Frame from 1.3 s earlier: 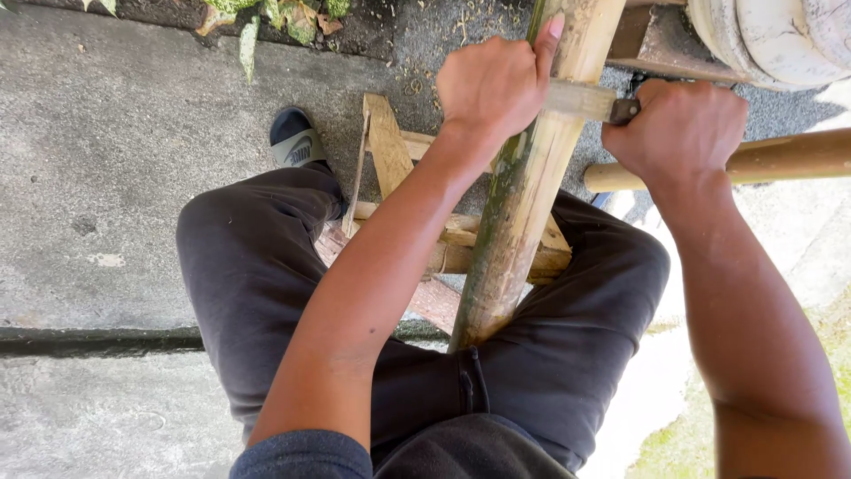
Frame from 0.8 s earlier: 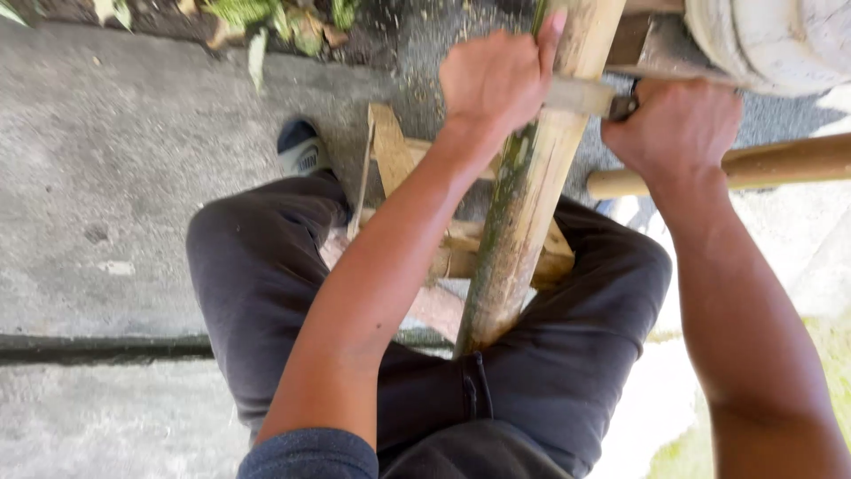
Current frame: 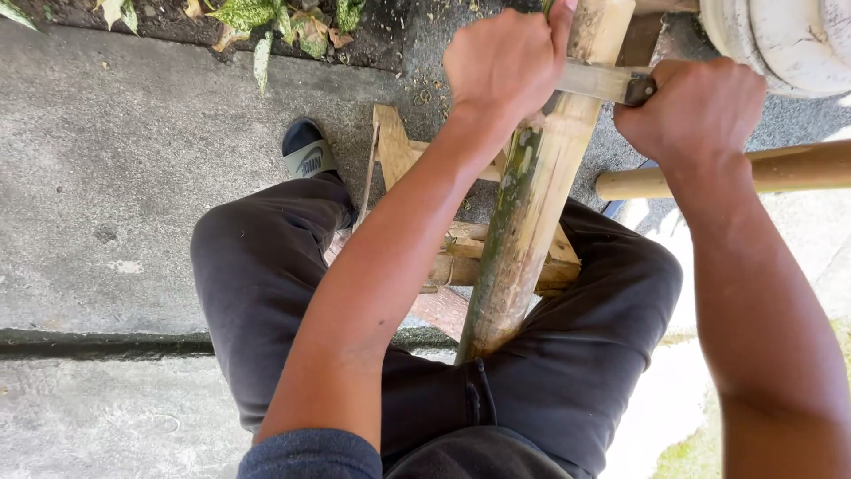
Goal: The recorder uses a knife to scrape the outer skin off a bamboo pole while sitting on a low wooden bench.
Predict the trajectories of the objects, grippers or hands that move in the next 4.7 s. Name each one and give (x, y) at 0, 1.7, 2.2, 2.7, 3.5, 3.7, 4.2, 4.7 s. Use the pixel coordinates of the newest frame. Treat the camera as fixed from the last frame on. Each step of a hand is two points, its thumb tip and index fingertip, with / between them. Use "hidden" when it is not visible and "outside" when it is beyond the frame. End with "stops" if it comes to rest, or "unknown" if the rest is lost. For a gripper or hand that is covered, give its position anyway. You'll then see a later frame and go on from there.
knife with dark handle: (605, 82) (616, 62) (597, 145) (591, 140) (590, 131) (594, 75) (605, 64) (601, 97)
left hand: (569, 7)/(527, 84) outside/(551, 28) (566, 79)/(525, 144) (561, 69)/(520, 131) (554, 59)/(518, 126) (551, 17)/(521, 91) (559, 0)/(529, 70) (562, 17)/(525, 90)
right hand: (637, 88)/(668, 122) (660, 79)/(668, 96) (631, 147)/(657, 173) (625, 139)/(649, 156) (634, 125)/(656, 146) (647, 103)/(663, 121) (642, 82)/(677, 109) (656, 99)/(675, 120)

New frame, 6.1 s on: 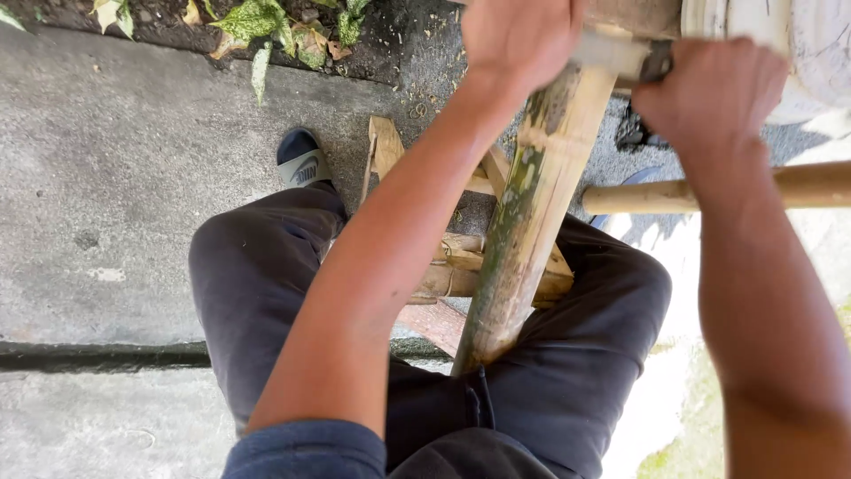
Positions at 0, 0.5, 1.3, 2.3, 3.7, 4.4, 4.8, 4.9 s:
knife with dark handle: (620, 56) (597, 121) (602, 83) (603, 94) (531, 271) (666, 189) (649, 189) (643, 181)
short, partly scraped bamboo pole: (535, 193) (535, 193) (535, 193) (535, 193) (535, 193) (542, 216) (532, 216) (532, 208)
left hand: outside/(543, 54) (561, 56)/(526, 124) (563, 20)/(524, 93) (571, 8)/(530, 76) (511, 267)/(477, 250) (575, 269)/(520, 219) (564, 256)/(508, 207) (566, 250)/(500, 201)
right hand: (664, 79)/(687, 111) (638, 137)/(664, 162) (642, 113)/(669, 130) (652, 103)/(670, 124) (557, 263)/(572, 263) (623, 216)/(620, 232) (612, 218)/(611, 236) (608, 216)/(608, 234)

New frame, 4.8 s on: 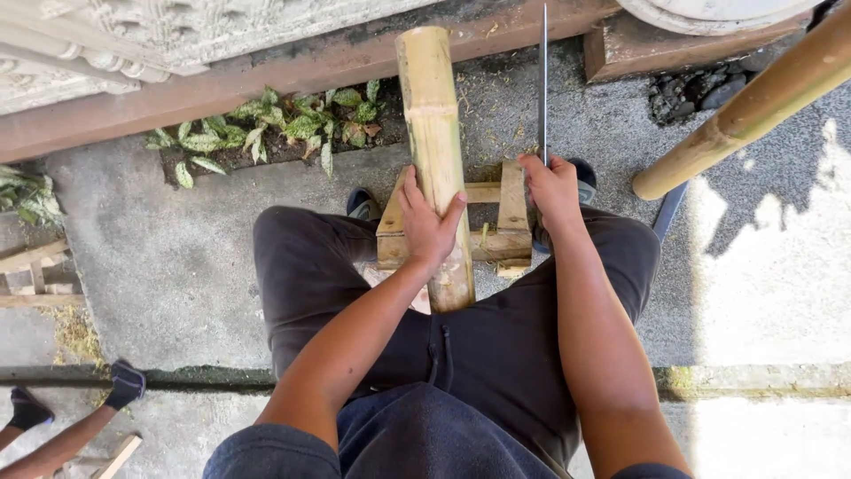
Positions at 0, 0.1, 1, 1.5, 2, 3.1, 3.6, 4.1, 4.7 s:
knife with dark handle: (544, 120) (536, 115) (503, 119) (484, 94) (493, 101) (453, 193) (442, 179) stops
short, partly scraped bamboo pole: (439, 170) (439, 165) (439, 165) (416, 169) (421, 187) (434, 183) stops
left hand: (464, 194)/(406, 166) (461, 187)/(405, 164) (428, 164)/(438, 158) (420, 170)/(415, 164) (426, 182)/(395, 173) (461, 232)/(396, 186) (389, 192)/(382, 196) (410, 159)/(403, 159) (412, 156)/(402, 165)
right hand: (522, 156)/(529, 172) (518, 156)/(526, 172) (485, 156)/(491, 174) (474, 122)/(481, 154) (472, 140)/(471, 145) (463, 223)/(498, 228) (453, 197)/(479, 193) (429, 188)/(467, 175) (434, 195)/(481, 187)

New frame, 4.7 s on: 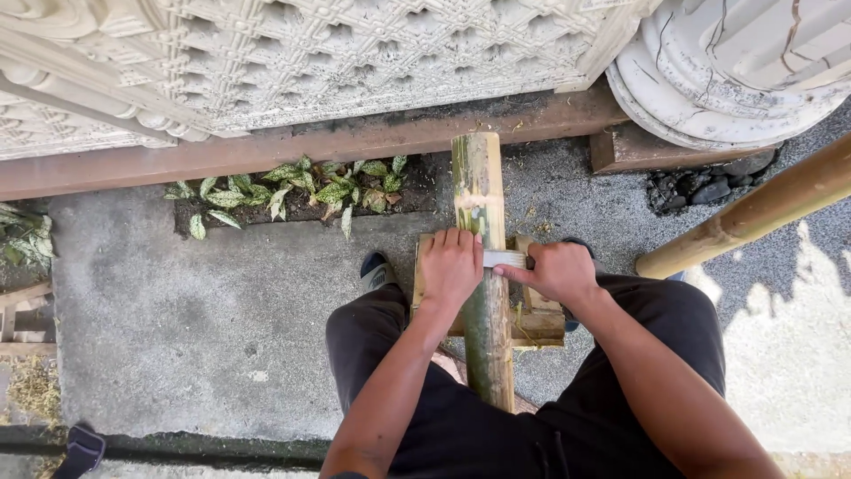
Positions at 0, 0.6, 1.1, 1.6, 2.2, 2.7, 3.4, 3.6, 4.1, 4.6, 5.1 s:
knife with dark handle: (508, 259) (506, 261) (503, 264) (502, 270) (511, 213) (510, 206) (513, 204) (512, 204) (512, 203) (510, 203) (509, 191)
left hand: (478, 239)/(466, 246) (482, 235)/(465, 243) (479, 237)/(463, 247) (471, 242)/(458, 241) (480, 182)/(461, 168) (479, 174)/(457, 162) (480, 171)/(458, 157) (480, 169)/(459, 157) (480, 165)/(460, 163) (479, 162)/(452, 150) (481, 150)/(461, 149)
right hand: (497, 275)/(541, 269) (491, 277)/(533, 268) (491, 284)/(533, 269) (489, 291)/(534, 278) (493, 231)/(539, 229) (492, 223)/(538, 214) (494, 221)/(540, 216) (493, 222)/(541, 218) (492, 221)/(542, 222) (490, 218)/(538, 218) (489, 208)/(541, 210)

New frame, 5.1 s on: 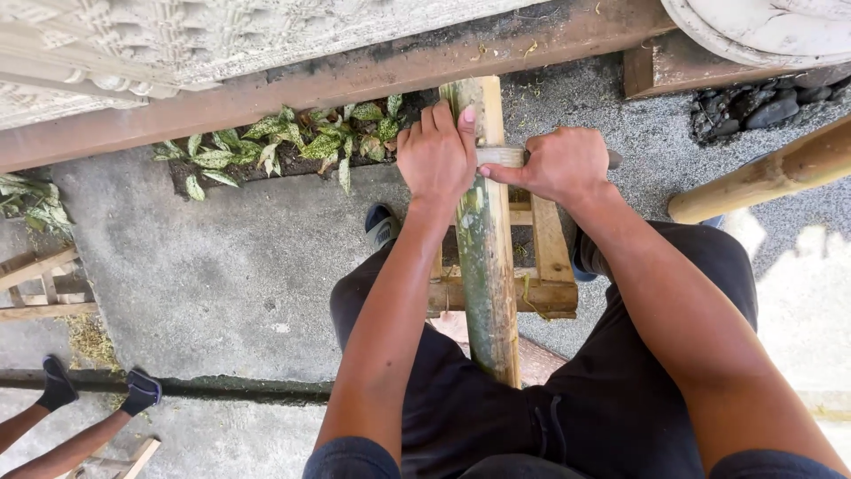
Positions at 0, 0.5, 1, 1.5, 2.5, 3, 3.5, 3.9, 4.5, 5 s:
knife with dark handle: (507, 157) (507, 149) (502, 134) (497, 105) (504, 172) (504, 163) (503, 171) (503, 174) (506, 173) (509, 178)
left hand: (466, 109)/(444, 107) (462, 102)/(446, 112) (460, 85)/(426, 69) (459, 58)/(429, 56) (468, 130)/(438, 125) (468, 122)/(441, 136) (466, 126)/(437, 135) (468, 134)/(435, 123) (473, 145)/(437, 132) (482, 135)/(448, 127)
right hand: (483, 178)/(548, 175) (484, 172)/(546, 168) (478, 159)/(542, 150) (474, 131)/(541, 128) (481, 195)/(540, 187) (481, 186)/(540, 182) (481, 194)/(541, 186) (485, 193)/(538, 183) (487, 197)/(541, 185) (488, 201)/(544, 197)

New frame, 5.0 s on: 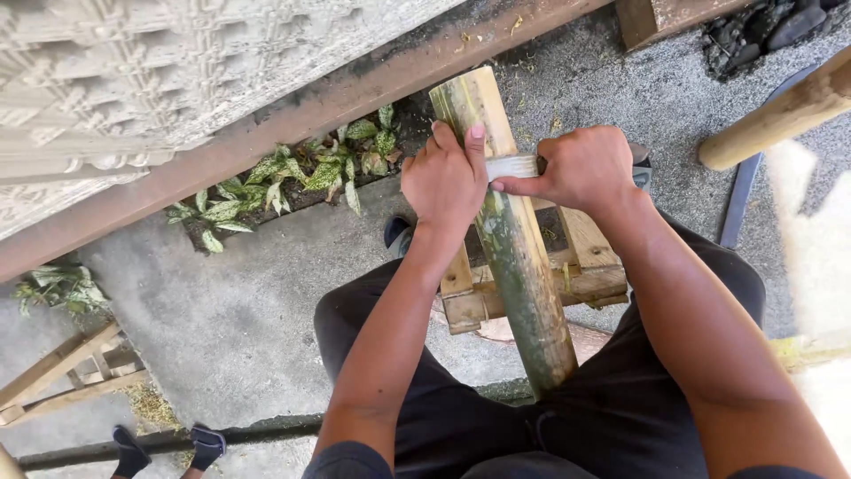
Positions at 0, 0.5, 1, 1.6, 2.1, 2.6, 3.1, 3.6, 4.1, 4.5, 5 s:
knife with dark handle: (516, 166) (518, 166) (514, 166) (513, 150) (514, 140) (509, 127) (505, 114) (491, 94) (490, 74) (473, 66) (509, 172)
left hand: (475, 128)/(440, 128) (479, 123)/(449, 150) (470, 127)/(449, 156) (466, 114)/(428, 115) (467, 99)/(418, 94) (461, 83)/(410, 83) (452, 71)/(430, 109) (441, 52)/(421, 87) (439, 32)/(427, 77) (435, 18)/(419, 73) (470, 129)/(444, 153)
right hand: (498, 195)/(559, 176) (499, 197)/(558, 174) (495, 196)/(555, 172) (498, 178)/(557, 152) (499, 171)/(558, 143) (495, 161)/(554, 137) (486, 149)/(546, 124) (475, 125)/(528, 100) (468, 100)/(494, 63) (455, 95)/(512, 87) (493, 199)/(550, 177)

